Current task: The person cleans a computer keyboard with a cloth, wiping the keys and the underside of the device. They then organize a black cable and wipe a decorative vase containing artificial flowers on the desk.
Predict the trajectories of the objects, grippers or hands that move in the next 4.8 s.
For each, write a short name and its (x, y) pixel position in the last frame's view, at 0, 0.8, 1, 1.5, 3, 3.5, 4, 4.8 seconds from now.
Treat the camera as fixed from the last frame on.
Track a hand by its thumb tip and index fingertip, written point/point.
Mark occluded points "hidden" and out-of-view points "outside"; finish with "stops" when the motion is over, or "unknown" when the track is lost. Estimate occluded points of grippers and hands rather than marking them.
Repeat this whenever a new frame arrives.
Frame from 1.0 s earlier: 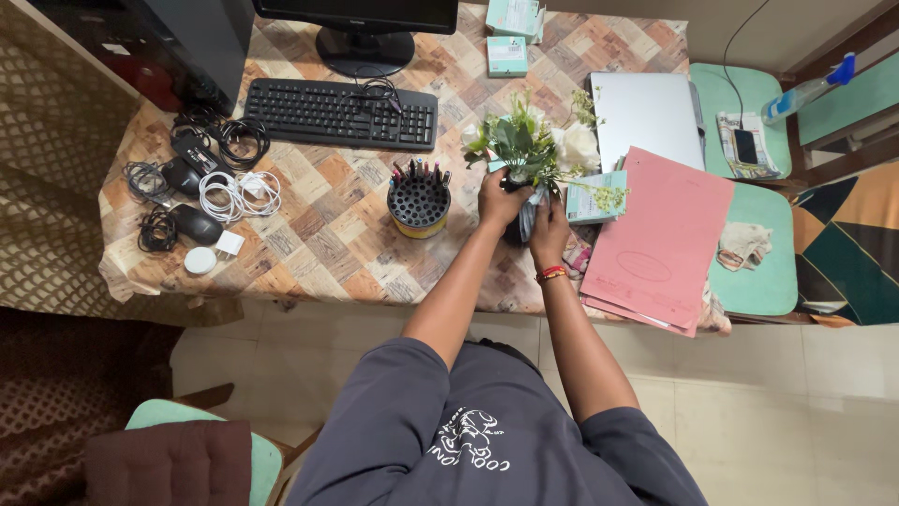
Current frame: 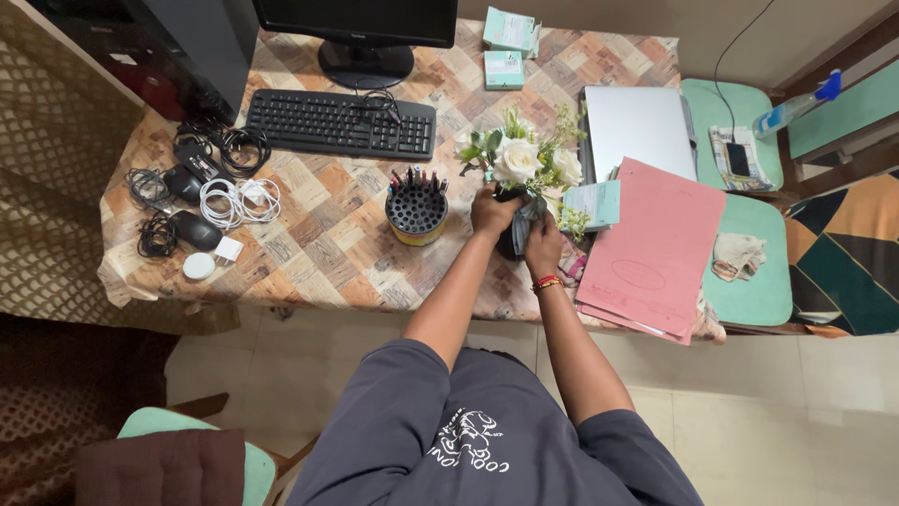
black vase with artificial flowers: (514, 197) (506, 195) (505, 195) (504, 195) (511, 186) (516, 178) stops
right hand: (537, 218)/(545, 208) (529, 223)/(534, 210) (526, 215)/(535, 202) (527, 236)/(533, 220) (537, 211)/(537, 195) (539, 213)/(541, 199) (536, 202)/(541, 184) (538, 217)/(539, 199)

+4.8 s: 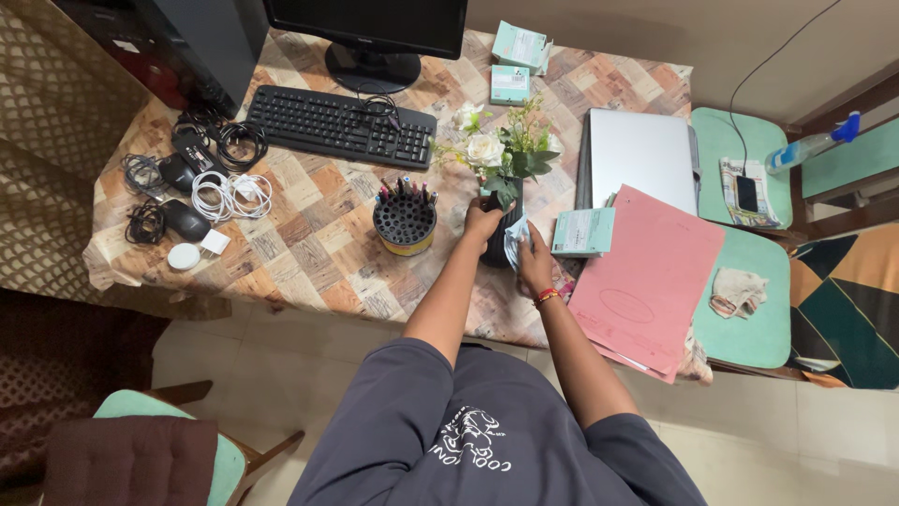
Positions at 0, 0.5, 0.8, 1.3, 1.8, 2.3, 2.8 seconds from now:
light blue wiping cloth: (515, 239) (516, 220) (513, 228) (522, 213) (513, 223) (513, 227) (532, 210)
left hand: (513, 205)/(494, 199) (512, 214)/(498, 202) (512, 213)/(494, 202) (512, 217)/(499, 206) (505, 211)/(498, 202) (512, 214)/(493, 195) (521, 201)/(514, 187)
right hand: (521, 240)/(525, 222) (527, 218)/(531, 197) (521, 230)/(525, 211) (530, 214)/(534, 193) (521, 232)/(522, 211) (520, 230)/(522, 210) (537, 210)/(538, 192)

